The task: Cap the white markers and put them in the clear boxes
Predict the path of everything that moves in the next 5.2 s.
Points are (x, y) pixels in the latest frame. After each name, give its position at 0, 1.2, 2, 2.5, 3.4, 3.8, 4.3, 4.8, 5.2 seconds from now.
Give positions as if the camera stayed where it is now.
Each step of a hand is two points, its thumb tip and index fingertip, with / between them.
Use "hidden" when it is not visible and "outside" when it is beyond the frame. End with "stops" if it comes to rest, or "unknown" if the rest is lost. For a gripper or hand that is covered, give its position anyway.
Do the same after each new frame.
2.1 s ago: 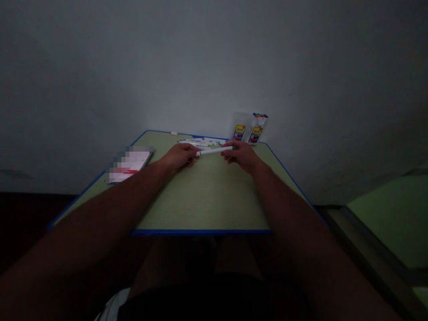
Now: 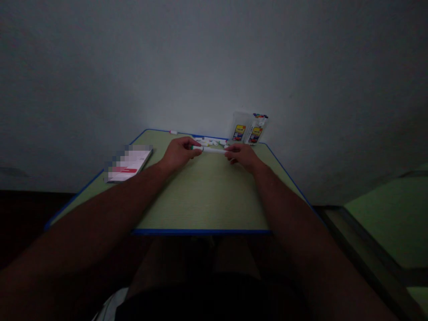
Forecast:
left hand: (201, 152)/(199, 147) (208, 153)/(205, 151) (207, 153)/(206, 149) (200, 158)/(200, 157) (197, 155)/(202, 152) stops

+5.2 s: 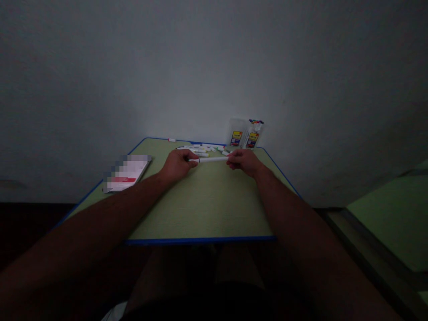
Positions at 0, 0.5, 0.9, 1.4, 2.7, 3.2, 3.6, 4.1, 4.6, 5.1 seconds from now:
white marker with green cap: (209, 160) (209, 160) (208, 158) (212, 161) (210, 165) (213, 162) (214, 158) (213, 155) (214, 154) (223, 148)
left hand: (197, 163)/(199, 160) (197, 164)/(198, 161) (196, 160)/(197, 156) (201, 161)/(204, 157) (202, 170)/(199, 170) (202, 166)/(204, 161) (199, 162)/(199, 158) (196, 163)/(199, 158) (200, 162)/(202, 157) (203, 169)/(203, 155)
right hand: (226, 159)/(229, 158) (225, 159)/(229, 158) (225, 161)/(228, 159) (222, 165)/(221, 166) (221, 164)/(221, 168) (223, 163)/(223, 167) (227, 163)/(224, 156) (230, 154)/(232, 147) (231, 148)/(233, 146) (239, 138)/(241, 138)

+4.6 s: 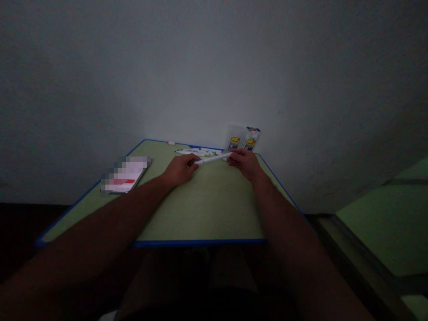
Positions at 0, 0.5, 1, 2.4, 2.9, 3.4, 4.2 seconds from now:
white marker with green cap: (213, 159) (221, 153) (264, 123) hidden (251, 138) stops
left hand: (198, 165)/(201, 161) (201, 172)/(202, 159) (202, 176)/(202, 170) stops
right hand: (229, 153)/(231, 152) (237, 144)/(238, 144) (282, 112)/(285, 112) unknown

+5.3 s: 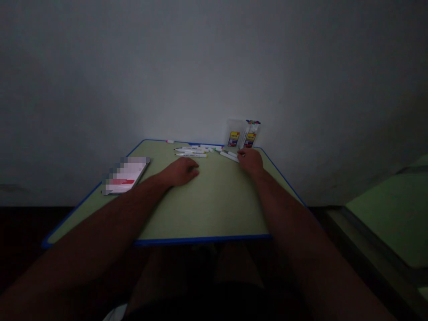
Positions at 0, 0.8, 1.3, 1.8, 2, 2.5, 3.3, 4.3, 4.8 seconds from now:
white cap with light blue tip: hidden hidden hidden (212, 149) (212, 149) (212, 149) hidden (204, 159) (198, 160)
left hand: (199, 172)/(198, 167) (199, 172)/(198, 168) (199, 172)/(199, 168) (199, 172)/(198, 168) (199, 172)/(198, 168) (197, 165)/(196, 162) (211, 153)/(211, 151) (207, 161)/(206, 160) (200, 156)/(200, 156)
right hand: (239, 155)/(237, 153) (233, 158)/(233, 159) (232, 162)/(232, 160) unknown

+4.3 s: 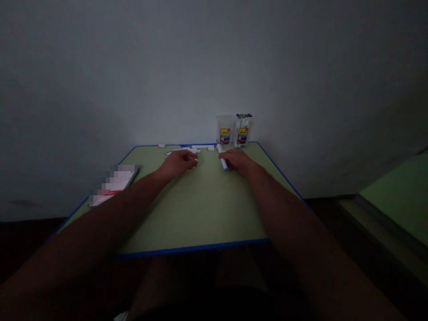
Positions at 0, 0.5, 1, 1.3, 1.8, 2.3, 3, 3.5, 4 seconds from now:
white marker with light blue end: (222, 158) (219, 159) (218, 159) (218, 159) (218, 160) (218, 159) (216, 156) (212, 159) (210, 161)
white cap with light blue tip: (195, 160) (188, 162) (190, 163) (191, 163) (190, 163) (188, 163) (183, 161) (184, 162) (186, 163)
left hand: (198, 163)/(197, 161) (189, 158)/(190, 158) (190, 161)/(192, 160) (190, 161)/(192, 159) (190, 161)/(190, 158) (189, 161)/(187, 157) (184, 159)/(182, 158) (185, 159)/(183, 158) (187, 160)/(185, 160)

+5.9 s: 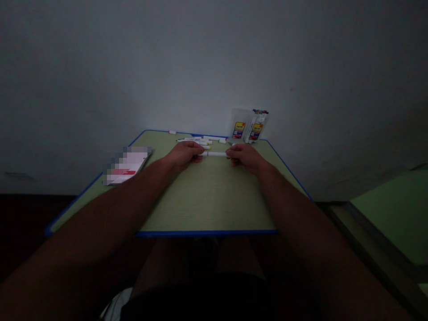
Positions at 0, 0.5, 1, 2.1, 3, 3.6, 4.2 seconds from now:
white cap with light blue tip: (203, 153) (200, 151) (199, 153) (204, 146) (199, 144) stops
left hand: (204, 151)/(201, 151) (201, 149)/(199, 148) (200, 151)/(200, 150) (207, 152)/(206, 143) (204, 148)/(202, 141) stops

